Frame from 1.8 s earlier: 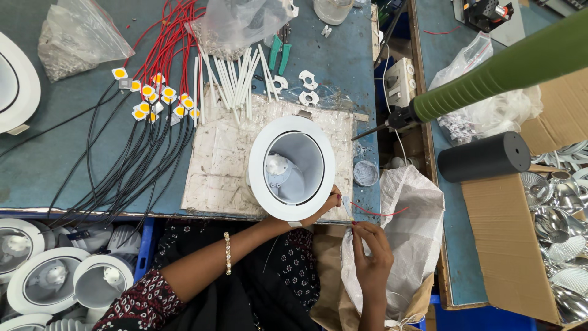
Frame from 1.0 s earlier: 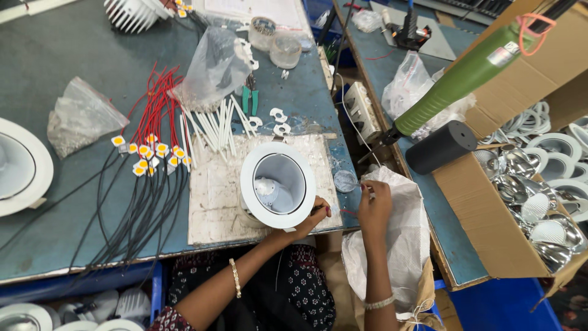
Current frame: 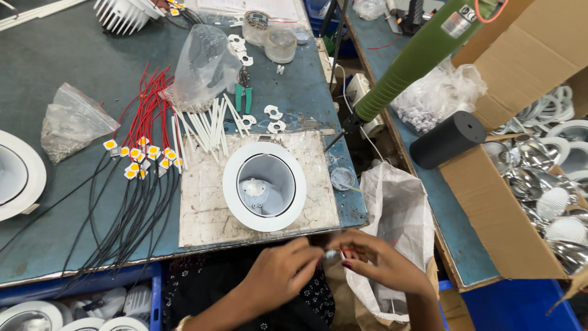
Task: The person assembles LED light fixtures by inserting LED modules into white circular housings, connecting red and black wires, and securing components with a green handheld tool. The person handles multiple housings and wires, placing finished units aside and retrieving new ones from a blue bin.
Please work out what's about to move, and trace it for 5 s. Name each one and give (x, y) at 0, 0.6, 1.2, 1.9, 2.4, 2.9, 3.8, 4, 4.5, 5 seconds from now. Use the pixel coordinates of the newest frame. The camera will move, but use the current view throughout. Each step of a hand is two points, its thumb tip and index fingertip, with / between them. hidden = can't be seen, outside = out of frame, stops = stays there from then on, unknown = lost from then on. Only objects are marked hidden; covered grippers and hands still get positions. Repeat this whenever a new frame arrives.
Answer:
LED module with red and black wires: (332, 255) (256, 192) (257, 192) (253, 194) stops
white plastic LED holder: (277, 127) (277, 127) (277, 127) (268, 129) (285, 114) (254, 195) (262, 202) stops
left hand: (315, 264)/(319, 254) (246, 198)/(238, 192) (241, 297)/(247, 277) (211, 207)/(210, 207) (213, 206)/(210, 207) (195, 199)/(195, 190) (253, 194)/(252, 189) (251, 190)/(250, 189) (253, 189)/(249, 185) (250, 187)/(249, 181)
right hand: (343, 266)/(330, 250) (294, 211)/(263, 191) (280, 211)/(262, 193) (265, 135)/(277, 126) (284, 129)/(291, 104) (254, 210)/(241, 179) (288, 198)/(291, 197) stops

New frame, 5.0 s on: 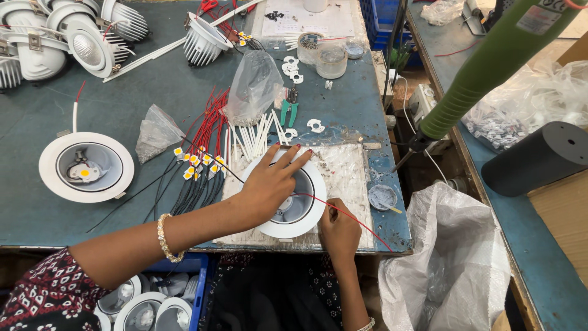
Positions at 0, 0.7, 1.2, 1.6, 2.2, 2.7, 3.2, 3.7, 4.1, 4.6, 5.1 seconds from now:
white circular light housing: (286, 195) (286, 192) (288, 194) (288, 193) (284, 194) (278, 189) (275, 189) (278, 191) (281, 190) (291, 195) (300, 192)
LED module with red and black wires: (286, 204) (285, 203) (287, 203) (286, 203) (279, 197) (277, 195) (278, 196) (281, 196) (280, 195) (285, 199) (296, 197)
left hand: (278, 194)/(278, 188) (278, 194)/(279, 190) (278, 195)/(279, 192) (279, 194)/(275, 194) (271, 197)/(280, 190) (272, 206)/(282, 189) (274, 208)/(288, 191) (276, 207)/(288, 191) (275, 207)/(289, 192) (278, 198)/(283, 193) (283, 193)/(286, 186)
right hand: (324, 205)/(327, 206) (322, 207)/(326, 208) (324, 209)/(328, 206) (325, 208)/(327, 207) (335, 179)/(334, 173) (330, 180)/(328, 176) (328, 180)/(328, 176) (326, 181)/(328, 172) (317, 185)/(316, 172) (308, 184)/(315, 174) (328, 216)/(330, 208)

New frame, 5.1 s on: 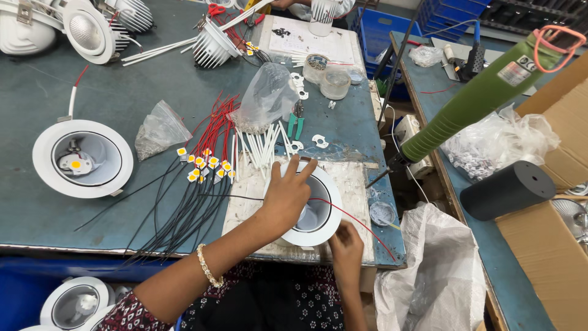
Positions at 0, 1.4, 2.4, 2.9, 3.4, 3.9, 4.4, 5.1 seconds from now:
green electric screwdriver: (469, 106) (469, 106) (469, 106) (469, 106) (469, 106) (467, 105) (512, 182) (412, 156)
left hand: (291, 203)/(295, 196) (300, 201)/(300, 192) (295, 197)/(299, 190) (303, 200)/(303, 189) (304, 197)/(306, 187) (295, 195)/(297, 189) (295, 197)/(297, 192) (299, 196)/(299, 188)
right hand: (329, 229)/(331, 222) (307, 214)/(305, 200) (380, 181)/(371, 172) (314, 212)/(309, 215) (314, 208)/(309, 213) (430, 126)/(452, 97) (576, 177)/(509, 157) (436, 185)/(384, 154)

